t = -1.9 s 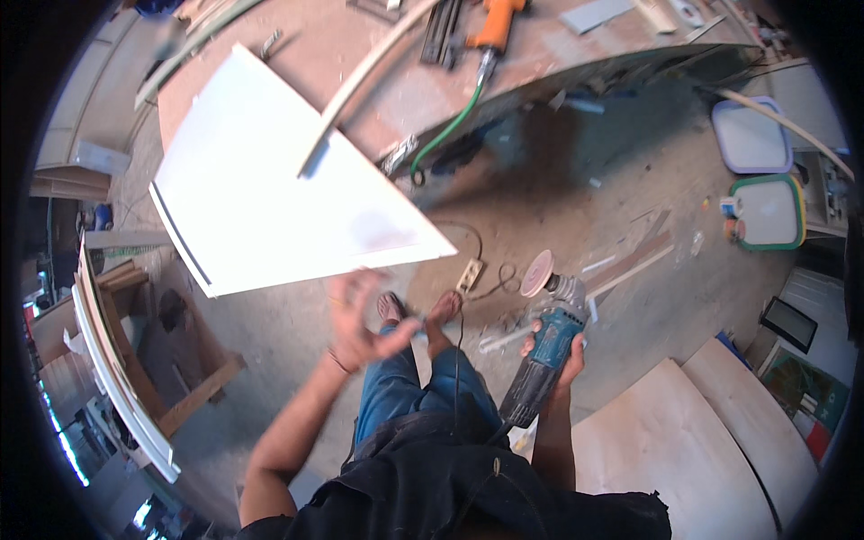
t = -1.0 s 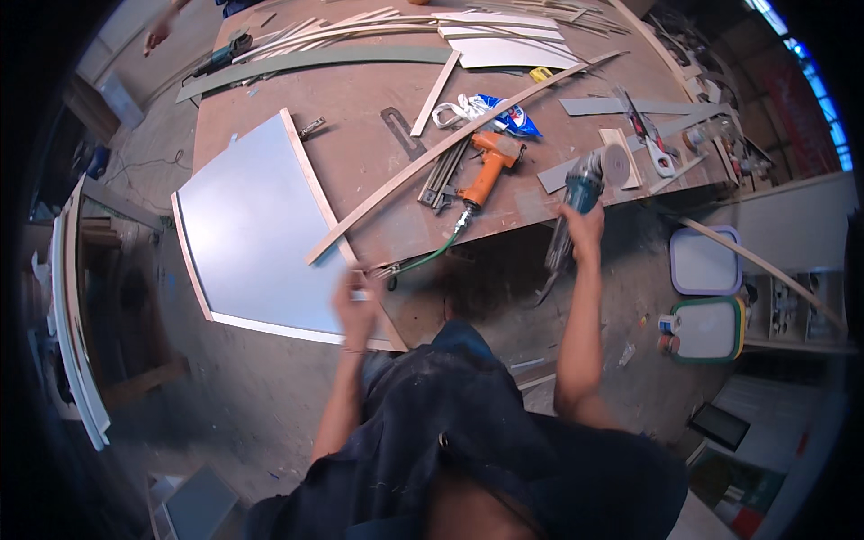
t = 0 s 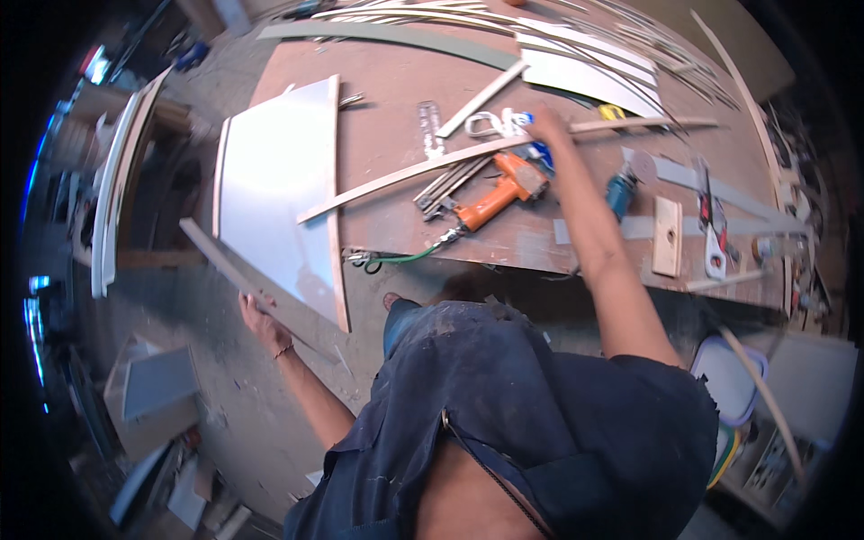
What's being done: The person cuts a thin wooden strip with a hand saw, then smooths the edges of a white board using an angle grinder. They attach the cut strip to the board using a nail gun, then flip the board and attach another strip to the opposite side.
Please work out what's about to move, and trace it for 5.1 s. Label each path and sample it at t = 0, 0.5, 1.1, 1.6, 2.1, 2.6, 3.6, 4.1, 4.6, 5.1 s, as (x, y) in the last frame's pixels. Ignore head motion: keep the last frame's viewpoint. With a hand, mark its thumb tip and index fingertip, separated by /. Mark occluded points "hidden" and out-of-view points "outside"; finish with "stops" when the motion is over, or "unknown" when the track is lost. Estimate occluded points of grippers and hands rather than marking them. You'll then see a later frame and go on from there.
long white trim strip: (259, 290) (271, 284) (314, 217) (291, 277) (282, 243) (392, 239) (388, 252) (328, 241) (300, 249) (269, 275)
blue and white glue pouch: (535, 142) (552, 32) (491, 221) (526, 270) (509, 273) (474, 256) (467, 301) (462, 333) (466, 338) (476, 342)
left hand: (245, 295)/(247, 282) (257, 292)/(286, 275) (308, 235)/(326, 222) (273, 257)/(269, 269) (274, 230)/(282, 228) (378, 273)/(394, 254) (375, 288)/(394, 268) (330, 271)/(350, 233) (294, 275)/(312, 228) (225, 284)/(230, 239)
right hand: (528, 127)/(535, 117) (583, 25)/(572, 18) (451, 143)/(447, 146) (489, 204)/(483, 214) (469, 213)/(463, 219) (411, 182)/(419, 190) (397, 251)/(398, 262) (383, 301)/(396, 293) (386, 309)/(403, 309) (401, 314)/(416, 313)

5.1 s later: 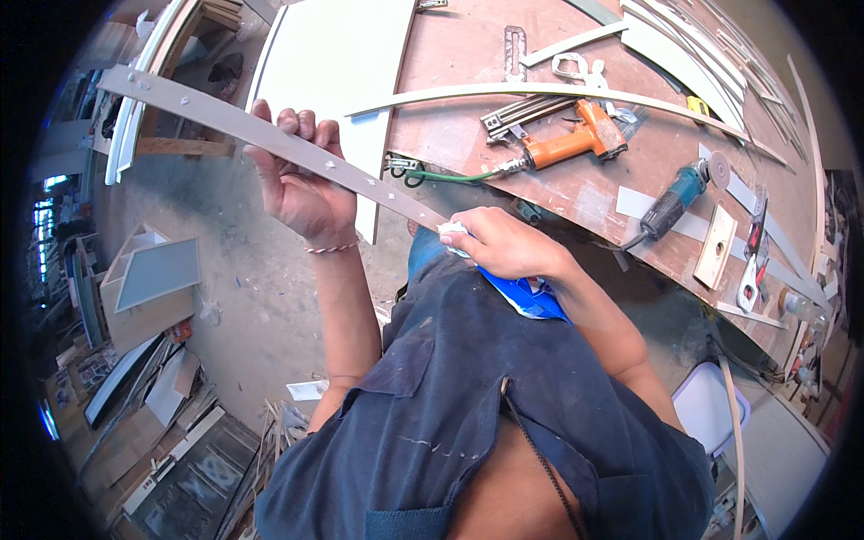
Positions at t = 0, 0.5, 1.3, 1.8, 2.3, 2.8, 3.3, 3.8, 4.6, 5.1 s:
long white trim strip: (300, 153) (251, 185) (307, 148) (296, 158) (304, 157) (315, 171) stops
blue and white glue pouch: (516, 286) (628, 194) (659, 150) (659, 150) (659, 150) (659, 150) (659, 150) (659, 150) (659, 150) hidden
orange nail gun: (572, 139) (572, 139) (572, 139) (572, 139) (572, 139) (572, 139) (572, 139) (589, 142) (581, 236) (419, 348)
left hand: (241, 156)/(260, 105) (217, 171)/(220, 158) (279, 140)/(253, 118) (262, 126)/(273, 109) (262, 122)/(269, 113) (259, 120)/(266, 109) (262, 123)/(266, 102) (365, 233)/(379, 213) (361, 223)/(373, 214) (364, 223)/(377, 218)
right hand: (444, 234)/(457, 237) (596, 128)/(621, 107) (342, 200)/(343, 169) (333, 213)/(332, 186) (341, 207)/(343, 188) (376, 245)/(388, 228) (377, 238)/(391, 221) (566, 142)/(591, 169) (554, 221)/(590, 228) (424, 338)/(428, 335)

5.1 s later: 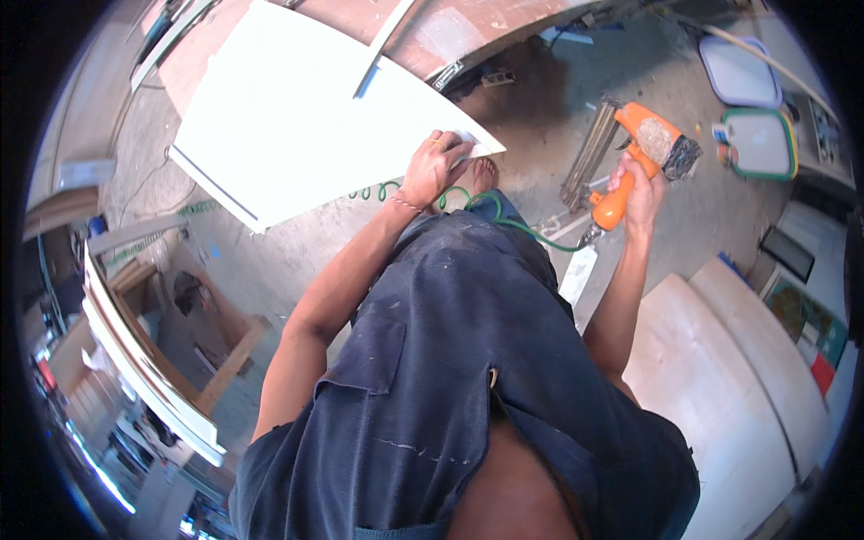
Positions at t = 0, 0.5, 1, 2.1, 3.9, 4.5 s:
orange nail gun: (640, 155) (528, 189) (524, 187) (524, 184) (528, 188) (489, 184)
left hand: (466, 163)/(472, 146) (471, 163)/(472, 148) (476, 163)/(474, 152) (482, 163)/(479, 148) (481, 172)/(479, 156) (414, 180)/(414, 166)
right hand: (626, 154)/(622, 151) (516, 182)/(520, 196) (516, 180)/(520, 185) (517, 182)/(522, 186) (519, 184)/(524, 188) (482, 188)/(487, 178)

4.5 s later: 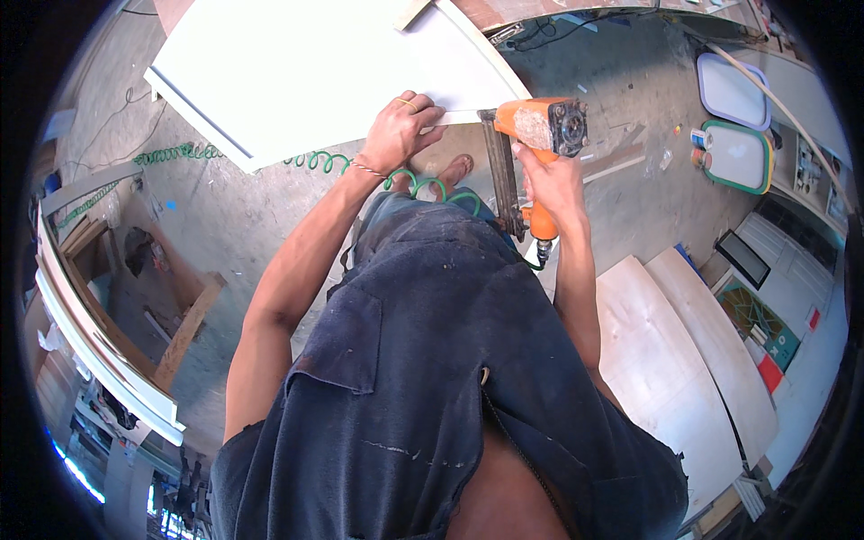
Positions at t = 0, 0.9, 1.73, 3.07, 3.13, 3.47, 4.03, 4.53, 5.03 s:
long white trim strip: (378, 131) (376, 127) (372, 130) (407, 127) (404, 130) (395, 128) (336, 140) (370, 135) (370, 136)
orange nail gun: (540, 148) (538, 145) (461, 162) (327, 171) (325, 175) (323, 170) (399, 168) (426, 171) (424, 171)
left hand: (437, 130)/(440, 115) (434, 128)/(434, 112) (282, 160)/(278, 143) (287, 168)/(280, 150) (287, 172)/(280, 155) (287, 167)/(281, 150) (289, 160)/(286, 141) (363, 147)/(363, 130) (365, 149)/(362, 133)
right hand: (516, 151)/(518, 141) (518, 144)/(519, 144) (434, 162)/(442, 167) (308, 183)/(313, 163) (306, 189)/(311, 168) (304, 186)/(311, 166) (372, 173)/(382, 167) (399, 172)/(412, 161) (399, 170)/(406, 168)

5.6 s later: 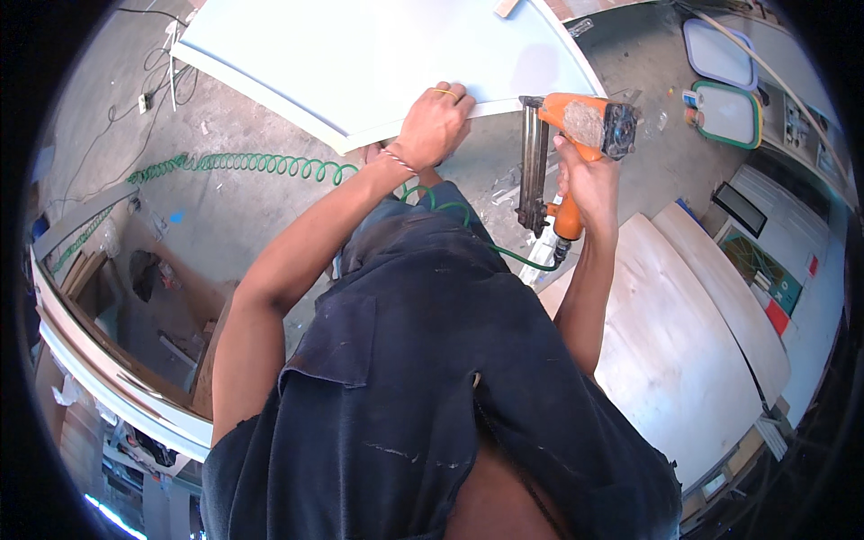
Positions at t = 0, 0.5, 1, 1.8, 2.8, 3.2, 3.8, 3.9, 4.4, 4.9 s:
long white trim strip: (479, 109) (436, 121) (515, 103) (524, 100) stops
orange nail gun: (581, 143) (570, 139) (581, 141) (598, 160) (562, 145) (556, 149) (560, 151) (558, 152) (557, 144) (636, 186)
left hand: (464, 122)/(465, 107) (501, 119)/(499, 101) (507, 109)/(529, 75) (510, 111)/(553, 71) (497, 126)/(523, 62) (500, 126)/(522, 64) (506, 125)/(521, 63) unknown
right hand: (558, 139)/(560, 142) (548, 137)/(553, 142) (558, 139)/(560, 147) (576, 157)/(575, 160) (540, 161)/(549, 151) (535, 169)/(543, 151) (533, 167)/(544, 159) (534, 168)/(544, 162) (532, 164)/(544, 153) (621, 175)/(619, 178)

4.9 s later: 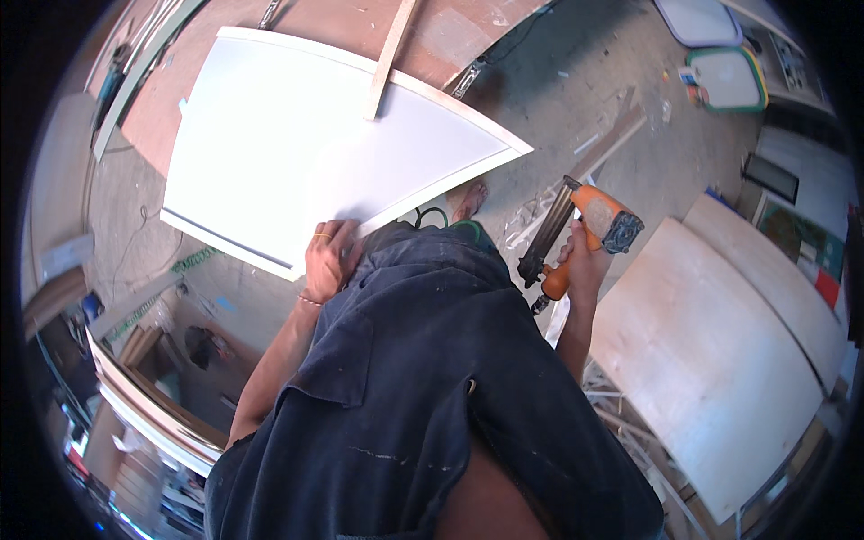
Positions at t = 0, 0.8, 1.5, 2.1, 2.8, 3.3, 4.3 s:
long white trim strip: (412, 201) (412, 201) (412, 201) (395, 191) (395, 228) (403, 248) (358, 263)
orange nail gun: (589, 229) (595, 114) outside outside stops
short wooden strip: hidden outside outside outside (312, 49) (319, 188) outside
white board with wooden trim: (304, 148) (304, 148) (290, 163) (284, 156) (306, 177) (320, 171) (311, 176)
left hand: (359, 244)/(354, 221) (457, 221)/(443, 215) (431, 180)/(432, 180) (421, 185)/(429, 185) (417, 217)/(433, 216) (421, 221)/(434, 222) (338, 253)/(367, 255)
right hand: (573, 220)/(574, 222) (582, 128)/(605, 80) outside outside (324, 50)/(289, 63) (290, 194)/(266, 185) outside

